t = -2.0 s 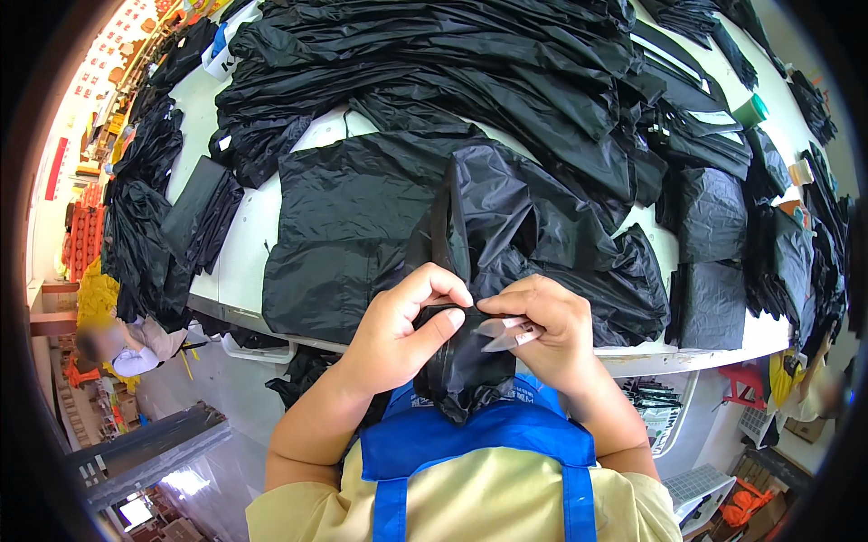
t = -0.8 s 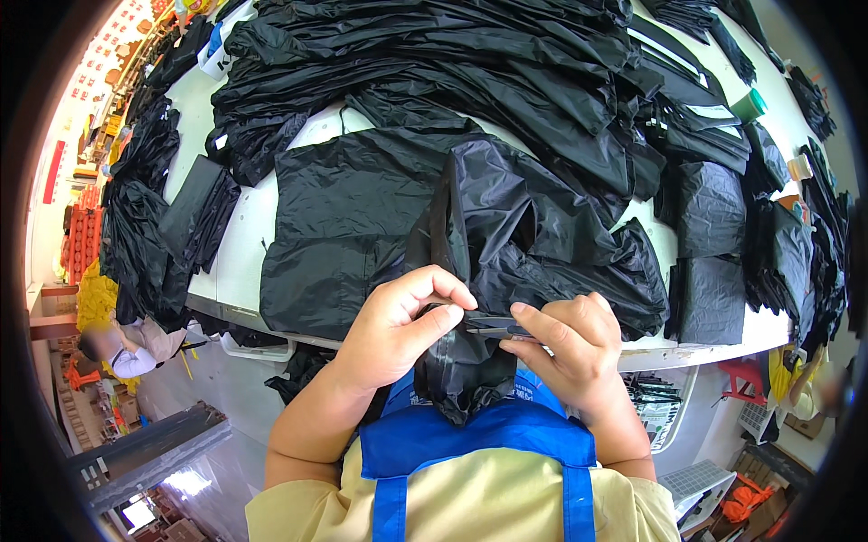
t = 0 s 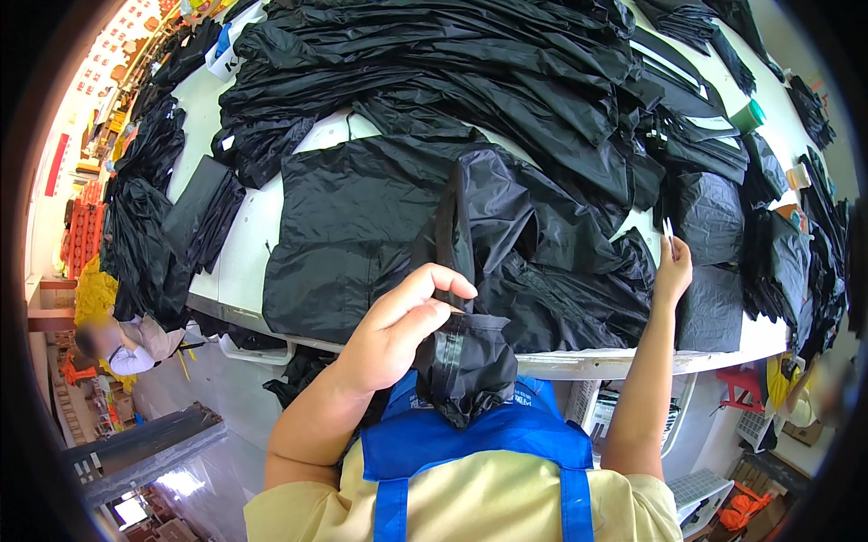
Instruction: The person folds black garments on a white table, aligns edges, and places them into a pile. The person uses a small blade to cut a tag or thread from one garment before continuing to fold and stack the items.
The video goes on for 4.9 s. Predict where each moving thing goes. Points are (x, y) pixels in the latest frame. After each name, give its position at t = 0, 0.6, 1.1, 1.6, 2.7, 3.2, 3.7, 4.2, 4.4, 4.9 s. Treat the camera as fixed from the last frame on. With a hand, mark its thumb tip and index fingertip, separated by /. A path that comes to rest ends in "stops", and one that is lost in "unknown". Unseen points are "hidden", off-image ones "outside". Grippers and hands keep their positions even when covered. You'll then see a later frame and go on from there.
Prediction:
black jacket: (458, 252) (445, 254) (444, 254) (427, 248) (394, 217) (397, 212) (375, 232) (422, 273) (439, 279) (414, 263)
pink thread snips: (670, 238) (660, 261) stops
left hand: (445, 308)/(469, 293) (451, 333)/(471, 287) (444, 328)/(437, 303) (359, 284)/(348, 255) (303, 169)/(304, 176) (315, 153)/(309, 134) (280, 191)/(281, 186) (316, 274)/(305, 240) (319, 272)/(304, 238) (333, 279)/(314, 244)
right hand: (662, 240)/(675, 236) (575, 387)/(546, 359) (494, 287)/(526, 290) (469, 269)/(476, 242) (523, 142)/(535, 146) (522, 143)/(534, 145) (558, 217)/(556, 198) (530, 340)/(510, 316) (625, 283)/(617, 263) (445, 321)/(442, 276)

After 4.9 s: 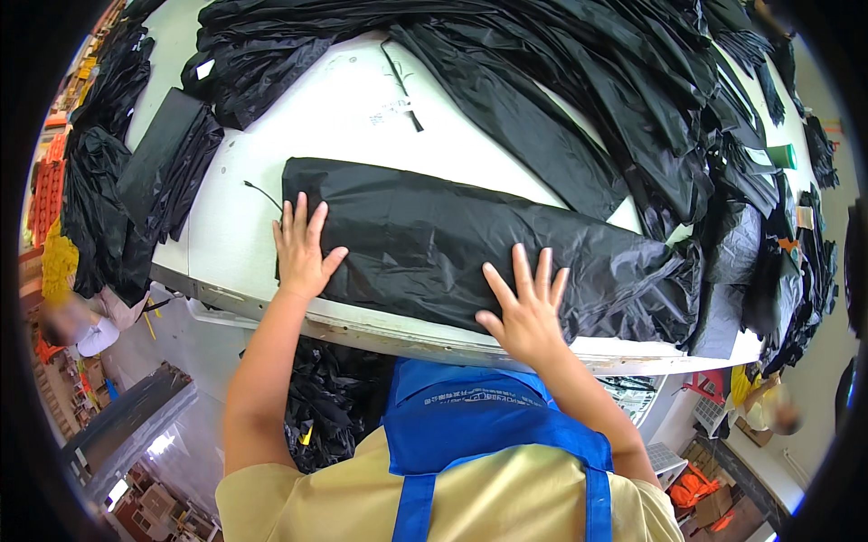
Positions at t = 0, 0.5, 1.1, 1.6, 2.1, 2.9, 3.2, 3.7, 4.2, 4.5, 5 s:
black jacket: (481, 253) (447, 250) (524, 259) (584, 271) (595, 270) (606, 290) (606, 290) (622, 271) (687, 261) (571, 313) (550, 314)
folded black garment: (719, 320) (719, 320) (719, 320) (720, 317) (724, 336) (472, 258) (486, 260) (495, 266) (540, 318) hidden hidden
left hand: (346, 250)/(323, 205) (299, 246)/(295, 225) (528, 324)/(534, 281) (482, 292)/(498, 249) (479, 289)/(492, 248) (377, 316)/(382, 288) (447, 302)/(439, 259) (454, 309)/(449, 264) (577, 318)/(601, 288) (553, 309)/(574, 298) (443, 359)/(465, 336)
right hand: (495, 315)/(501, 265) (407, 230)/(434, 198) (525, 246)/(559, 228) (703, 320)/(701, 337) (730, 354)/(727, 349) (556, 232)/(545, 205) (563, 220)/(562, 187) (687, 283)/(689, 271) (725, 272)/(738, 235) (522, 405)/(537, 379) (500, 406)/(530, 370)

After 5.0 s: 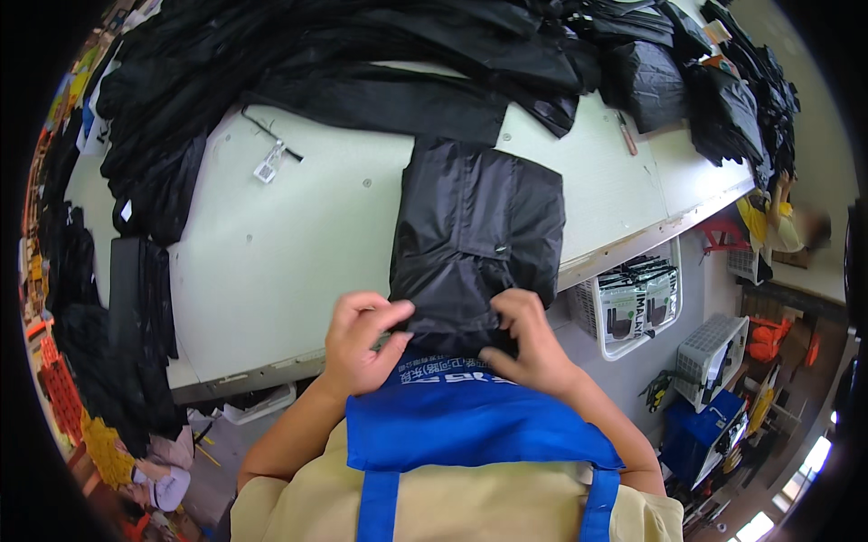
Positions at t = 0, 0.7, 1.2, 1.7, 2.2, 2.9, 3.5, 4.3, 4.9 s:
black jacket: (475, 244) (476, 240) (484, 241) (482, 233) (480, 225) stops
pink thread snips: (627, 134) (627, 134) (627, 134) (618, 147) (500, 278) (492, 275) (495, 275) (497, 269) (539, 248)
left hand: (403, 335)/(399, 301) (444, 337)/(451, 315) (440, 339)/(451, 332) (435, 313)/(447, 298) (456, 311)/(453, 297) (446, 325)/(455, 306) (446, 327)/(456, 306) (444, 327)/(455, 309) (454, 303)/(439, 294)
right hand: (487, 356)/(490, 306) (482, 346)/(475, 314) (569, 213)/(574, 196) (620, 149)/(624, 147) (507, 289)/(505, 265) (497, 283)/(501, 274) (502, 284)/(507, 271) (505, 279)/(509, 267) (514, 284)/(530, 251)

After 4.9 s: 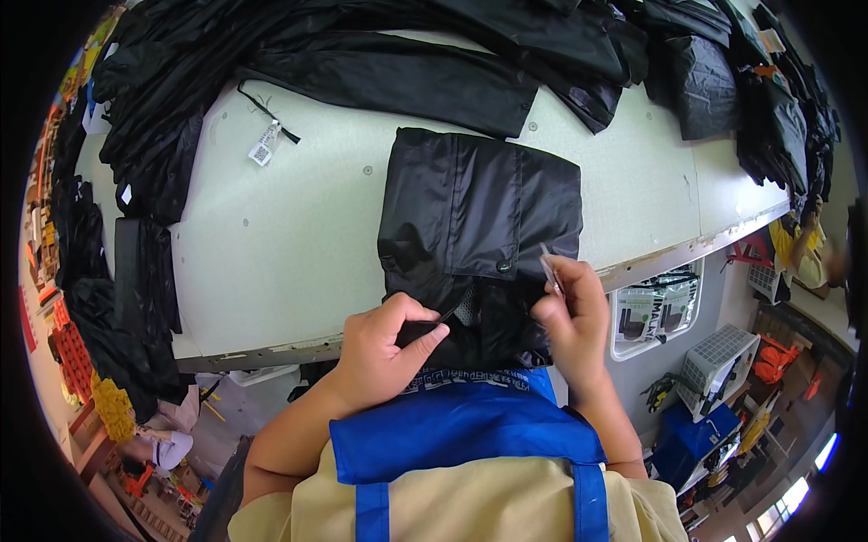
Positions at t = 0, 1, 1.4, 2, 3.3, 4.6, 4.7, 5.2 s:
black jacket: (480, 241) (478, 250) (486, 263) (478, 265) (446, 271) (697, 210) (697, 210) (686, 205)
pink thread snips: (551, 274) (589, 236) stops
left hand: (444, 329)/(428, 318) (383, 340)/(381, 319) (452, 368)/(478, 344) (434, 348)/(438, 315) (455, 298)/(463, 284) unknown
right hand: (515, 311)/(540, 274) (549, 342)/(557, 330) (575, 337)/(565, 339) (439, 337)/(433, 304) (444, 366)/(476, 274) (692, 236)/(713, 207) (693, 236)/(713, 206) (686, 231)/(702, 205)

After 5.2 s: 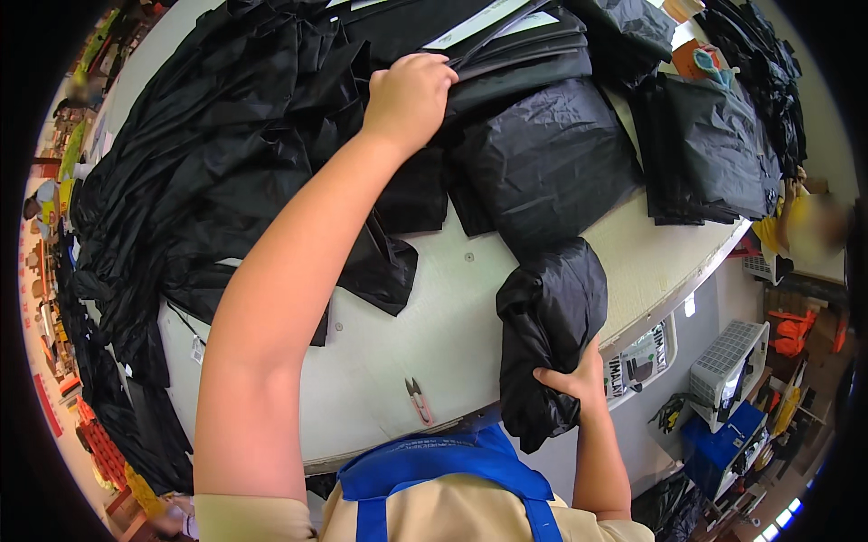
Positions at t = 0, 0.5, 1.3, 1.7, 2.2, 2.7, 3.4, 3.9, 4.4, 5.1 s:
black jacket: (549, 332) (633, 350) (332, 397) (334, 448) (353, 437) (358, 446) (348, 451) (356, 443) (353, 436) (342, 458)
black packaging pouch: (481, 41) (197, 271) (272, 393) (260, 391) (235, 421) (225, 429) (241, 403) (245, 401) (239, 409) (261, 393)
left hand: (449, 85)/(449, 75) (149, 374)/(143, 401) (319, 441)/(307, 431) (289, 434)/(280, 419) (294, 468)/(279, 458) (275, 468)/(263, 468) (278, 448)/(254, 439) (286, 450)/(257, 449) (289, 477)/(285, 469) (286, 486)/(268, 423)
right hand: (539, 371)/(583, 315) (624, 392)/(647, 331) (344, 426)/(347, 372) (375, 459)/(326, 434) (355, 447)/(337, 392) (350, 450)/(333, 392) (315, 438)/(324, 379) (317, 409)/(304, 375) stops

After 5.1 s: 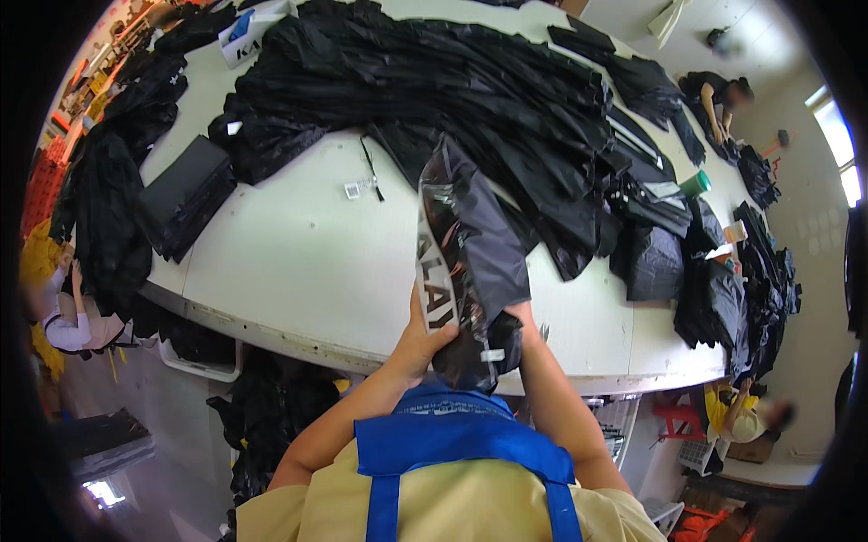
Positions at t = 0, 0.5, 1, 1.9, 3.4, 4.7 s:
black jacket: (486, 346) (437, 354) (460, 354) (458, 362) (416, 342) (383, 354)
black packaging pouch: (468, 251) (432, 273) (436, 266) (419, 279) (392, 278) (369, 274)
left hand: (455, 329)/(432, 280) (406, 329)/(425, 327) (443, 352)/(445, 319) (437, 349)/(411, 315) (428, 358)/(425, 352) (362, 341)/(358, 327)
right hand: (479, 298)/(482, 275) (446, 308)/(449, 282) (454, 307)/(451, 284) (432, 298)/(428, 269) (378, 299)/(380, 269) (333, 288)/(334, 259)

